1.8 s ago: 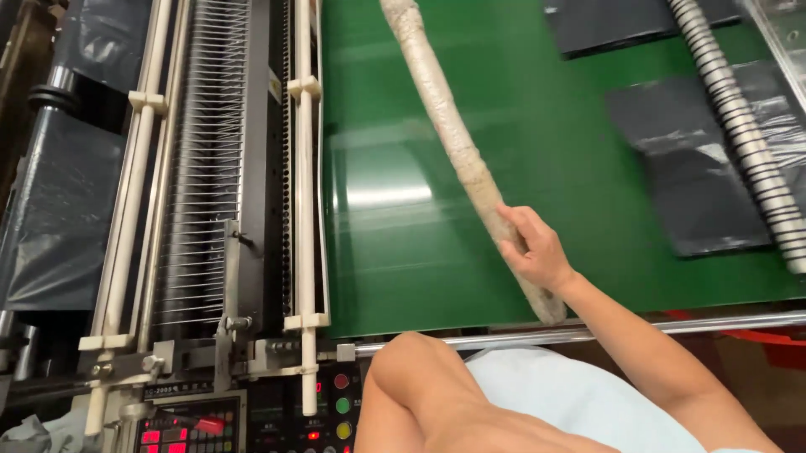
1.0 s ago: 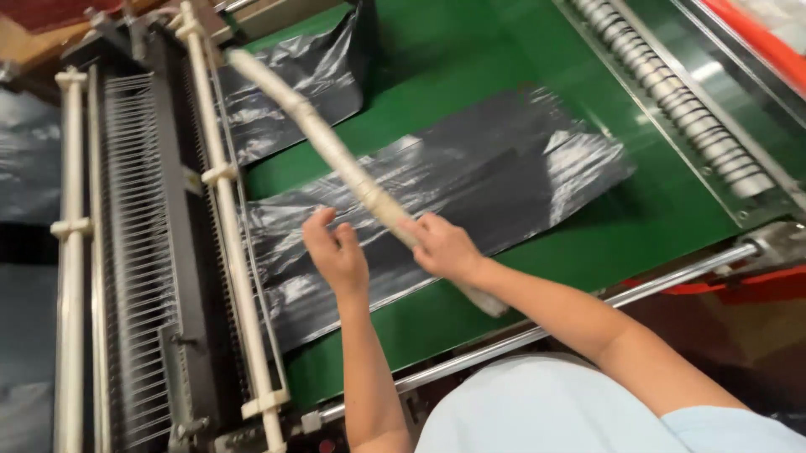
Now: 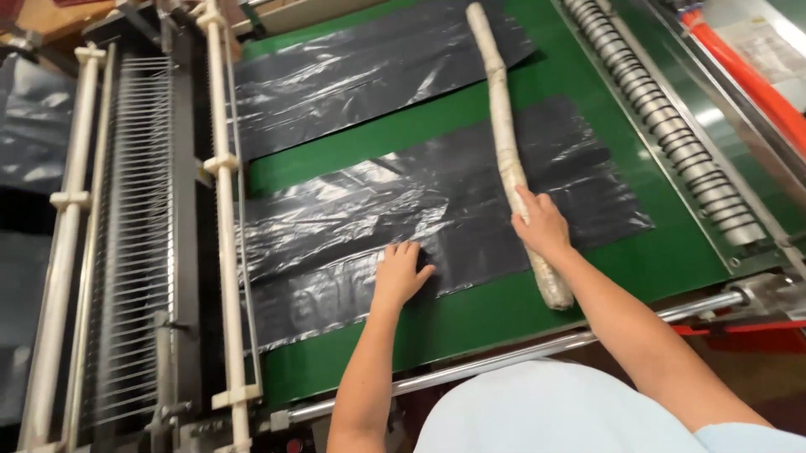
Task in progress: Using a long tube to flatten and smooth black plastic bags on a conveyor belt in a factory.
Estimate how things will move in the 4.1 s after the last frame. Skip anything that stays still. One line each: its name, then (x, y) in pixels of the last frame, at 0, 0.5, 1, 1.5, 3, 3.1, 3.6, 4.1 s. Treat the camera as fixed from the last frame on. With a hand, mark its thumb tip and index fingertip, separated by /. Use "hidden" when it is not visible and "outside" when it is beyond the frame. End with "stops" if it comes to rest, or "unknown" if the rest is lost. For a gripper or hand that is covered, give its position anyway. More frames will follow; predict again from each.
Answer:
long white wrapped tube: (508, 154) (427, 165) (290, 215) (495, 141) (427, 151) (480, 147) (485, 142) (218, 198)
left hand: (432, 266)/(417, 246) (353, 235)/(337, 222) (292, 242)/(287, 231) (387, 246)/(370, 230) (365, 237)/(344, 226) (379, 241)/(358, 228) (399, 239)/(381, 226) (308, 247)/(258, 243)
right hand: (516, 216)/(518, 187) (454, 240)/(450, 204) (368, 294)/(349, 265) (504, 205)/(505, 176) (459, 227)/(456, 202) (494, 212)/(494, 182) (495, 217)/(497, 184) (400, 283)/(393, 255)

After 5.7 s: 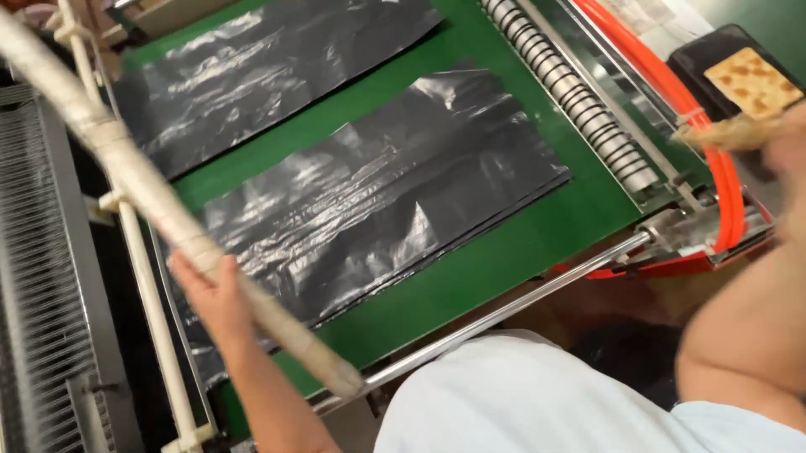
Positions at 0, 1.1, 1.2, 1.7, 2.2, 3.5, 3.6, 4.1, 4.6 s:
long white wrapped tube: (164, 211) (432, 145) (416, 149) (247, 232) (278, 191) (186, 245) (184, 258) (413, 140) (418, 135)
left hand: (230, 262)/(181, 249) (447, 153)/(418, 135) (430, 154)/(397, 133) (198, 278)/(182, 262) (268, 257)/(254, 249) (217, 280)/(201, 270) (220, 279)/(206, 268) (312, 263)/(288, 244) (324, 261)/(298, 243)
right hand: (771, 174)/(761, 148) (449, 226)/(461, 186) (428, 232)/(440, 186) (329, 309)/(307, 256) (346, 260)/(332, 219) (313, 318)/(290, 281) (309, 320)/(285, 286) (429, 200)/(429, 162) (435, 201)/(437, 164)

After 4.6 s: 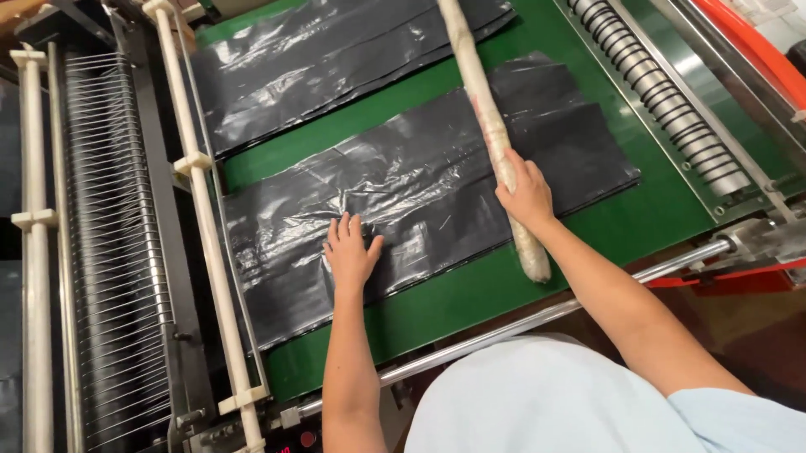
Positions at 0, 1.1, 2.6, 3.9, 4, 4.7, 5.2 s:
long white wrapped tube: (490, 120) (450, 120) (344, 165) (273, 206) (270, 224) (510, 107) (452, 122)
left hand: (380, 239)/(356, 219) (358, 242)/(331, 224) (327, 238)/(302, 225) (293, 242)/(269, 234) (296, 242)/(272, 234) (382, 253)/(359, 231) (340, 237)/(321, 222)
right hand: (499, 188)/(506, 151) (473, 192)/(471, 161) (411, 239)/(404, 212) (376, 285)/(350, 254) (370, 291)/(342, 260) (519, 169)/(519, 133) (471, 187)/(468, 150)

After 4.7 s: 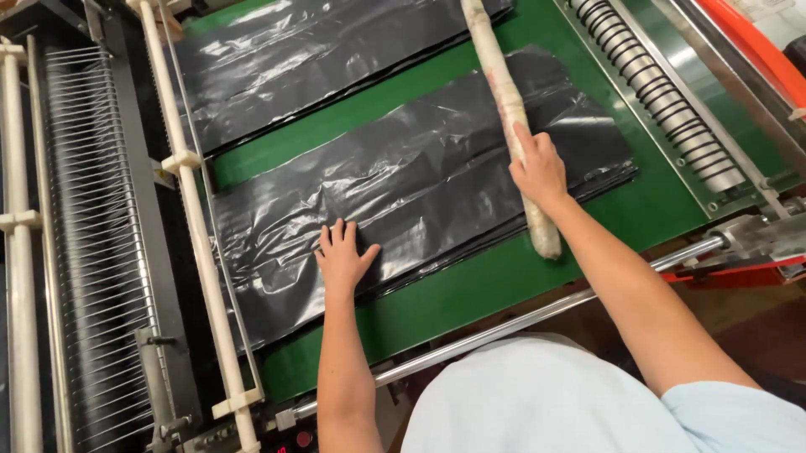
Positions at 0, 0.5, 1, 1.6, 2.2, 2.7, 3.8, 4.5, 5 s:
long white wrapped tube: (506, 98) (447, 114) (244, 222) (394, 121) (378, 119) (299, 169) (472, 113) (494, 116) (364, 149)
left hand: (376, 248)/(353, 226) (333, 232)/(314, 217) (277, 254)/(253, 233) (320, 229)/(301, 217) (316, 235)/(302, 223) (300, 236)/(283, 226) (367, 238)/(346, 221) (385, 248)/(375, 239) (335, 230)/(322, 217)
right hand: (515, 161)/(514, 125) (466, 181)/(463, 142) (362, 288)/(335, 258) (441, 220)/(435, 182) (441, 229)/(433, 193) (394, 263)/(378, 228) (485, 180)/(485, 148) (500, 176)/(503, 144) (411, 227)/(400, 190)

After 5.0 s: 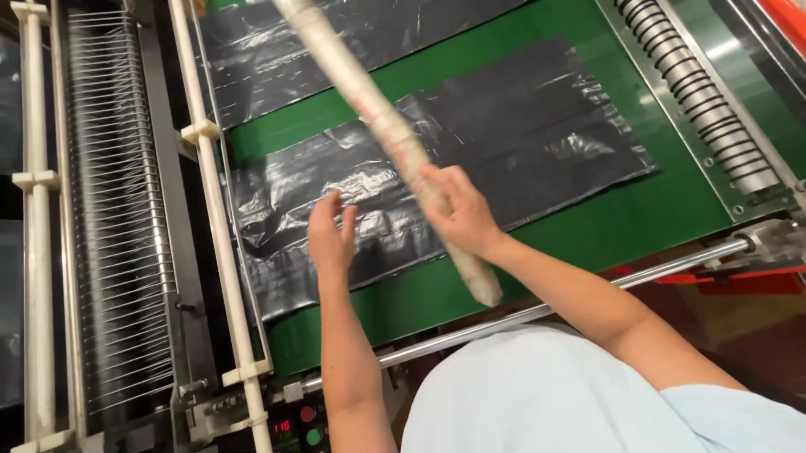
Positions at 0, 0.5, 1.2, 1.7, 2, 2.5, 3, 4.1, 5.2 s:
long white wrapped tube: (388, 128) (250, 175) (525, 100) (428, 112) (290, 156) (357, 143) (512, 91) (320, 148) (354, 130)
left hand: (352, 210)/(340, 196) (300, 230)/(270, 205) (384, 226)/(367, 214) (353, 211)/(343, 207) (307, 219)/(287, 205) (336, 210)/(314, 201) (394, 226)/(371, 207) (328, 211)/(301, 196) (316, 217)/(290, 200)
right hand: (429, 210)/(421, 172) (372, 267)/(350, 240) (526, 158)/(530, 127) (448, 187)/(445, 147) (382, 252)/(364, 219) (412, 212)/(402, 181) (521, 148)/(525, 113) (402, 231)/(393, 200) (418, 223)/(404, 189)

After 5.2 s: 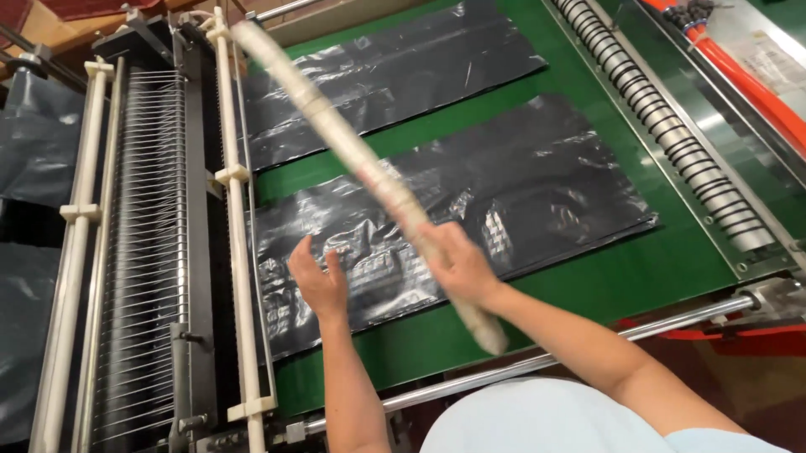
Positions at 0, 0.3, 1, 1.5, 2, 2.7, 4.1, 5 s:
long white wrapped tube: (375, 176) (290, 234) (535, 158) (494, 152) (290, 235) (528, 152) (467, 157) (394, 176)
left hand: (334, 253)/(311, 237) (317, 270)/(286, 245) (398, 261)/(377, 245) (383, 254)/(366, 239) (311, 269)/(305, 249) (397, 265)/(378, 248) (363, 251)/(343, 240) (342, 249)/(320, 237)
right hand: (431, 264)/(419, 231) (388, 309)/(366, 282) (536, 219)/(541, 186) (500, 228)/(502, 194) (385, 310)/(363, 282) (531, 211)/(536, 179) (491, 230)/(484, 200) (443, 257)/(433, 225)

